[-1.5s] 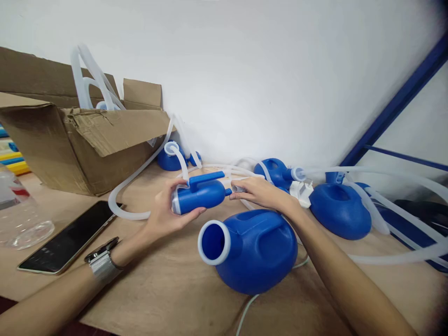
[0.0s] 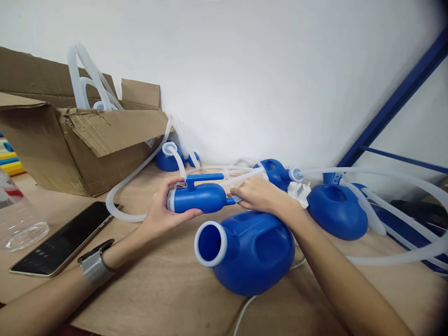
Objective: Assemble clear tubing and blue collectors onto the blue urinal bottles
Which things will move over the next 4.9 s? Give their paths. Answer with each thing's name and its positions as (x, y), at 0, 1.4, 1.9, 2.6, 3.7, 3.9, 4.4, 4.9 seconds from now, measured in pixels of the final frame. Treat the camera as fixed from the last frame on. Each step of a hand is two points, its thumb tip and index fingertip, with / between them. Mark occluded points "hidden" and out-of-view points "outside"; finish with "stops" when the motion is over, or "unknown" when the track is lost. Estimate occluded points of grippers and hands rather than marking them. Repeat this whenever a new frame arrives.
small blue collector with handle: (200, 198) (206, 199) (192, 183) (195, 186) (197, 187) (198, 187) (197, 187) (192, 185)
clear tubing with cap: (242, 180) (251, 178) (248, 170) stops
left hand: (200, 209)/(184, 180) (206, 215)/(198, 190) (194, 193)/(171, 171) (196, 196)/(177, 175) (198, 199)/(181, 177) (198, 198)/(181, 177) (197, 197)/(179, 177) (192, 195)/(171, 173)
right hand: (240, 197)/(239, 198) (228, 199)/(230, 199) (232, 191)/(225, 192) (226, 182)/(223, 192) (225, 185)/(233, 197) (225, 186)/(230, 198) (226, 183)/(229, 196) (245, 184)/(238, 185)

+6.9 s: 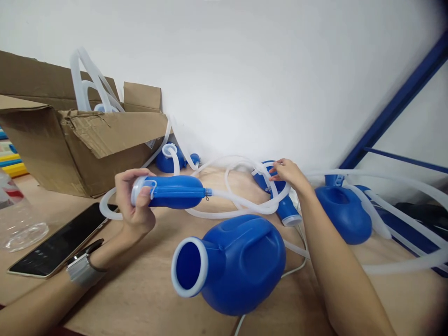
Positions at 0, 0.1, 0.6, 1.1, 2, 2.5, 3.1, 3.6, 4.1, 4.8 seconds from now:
small blue collector with handle: hidden (165, 189) (141, 172) (173, 190) (206, 209) (214, 197) (223, 184) stops
clear tubing with cap: (255, 205) (254, 205) (246, 171) (255, 199) (251, 184) (258, 185) (267, 132) (311, 139) (358, 156) (356, 158)
large blue urinal bottle: (239, 264) (239, 264) (239, 264) (239, 264) (239, 264) (239, 264) (241, 268) (255, 246) stops
right hand: (272, 165)/(271, 163) (271, 170)/(270, 166) (280, 166)/(275, 163) (287, 143)/(287, 136) (315, 131)/(323, 114) (261, 168)/(242, 148) (232, 250)/(219, 213) (257, 229)/(249, 208) (254, 229)/(248, 207) (244, 223)/(242, 209)

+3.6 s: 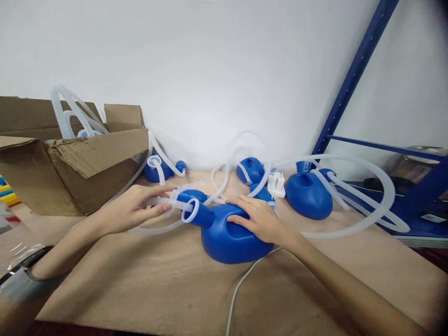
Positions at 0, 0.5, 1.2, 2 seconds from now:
clear tubing with cap: (255, 140) (287, 149) (284, 150) (281, 157)
left hand: (172, 205)/(179, 191) (194, 218)/(198, 204) (190, 217)/(179, 212) (192, 213)/(179, 203)
right hand: (227, 218)/(224, 202) (226, 218)/(222, 202) (217, 215)/(218, 204) (215, 213)/(220, 207)

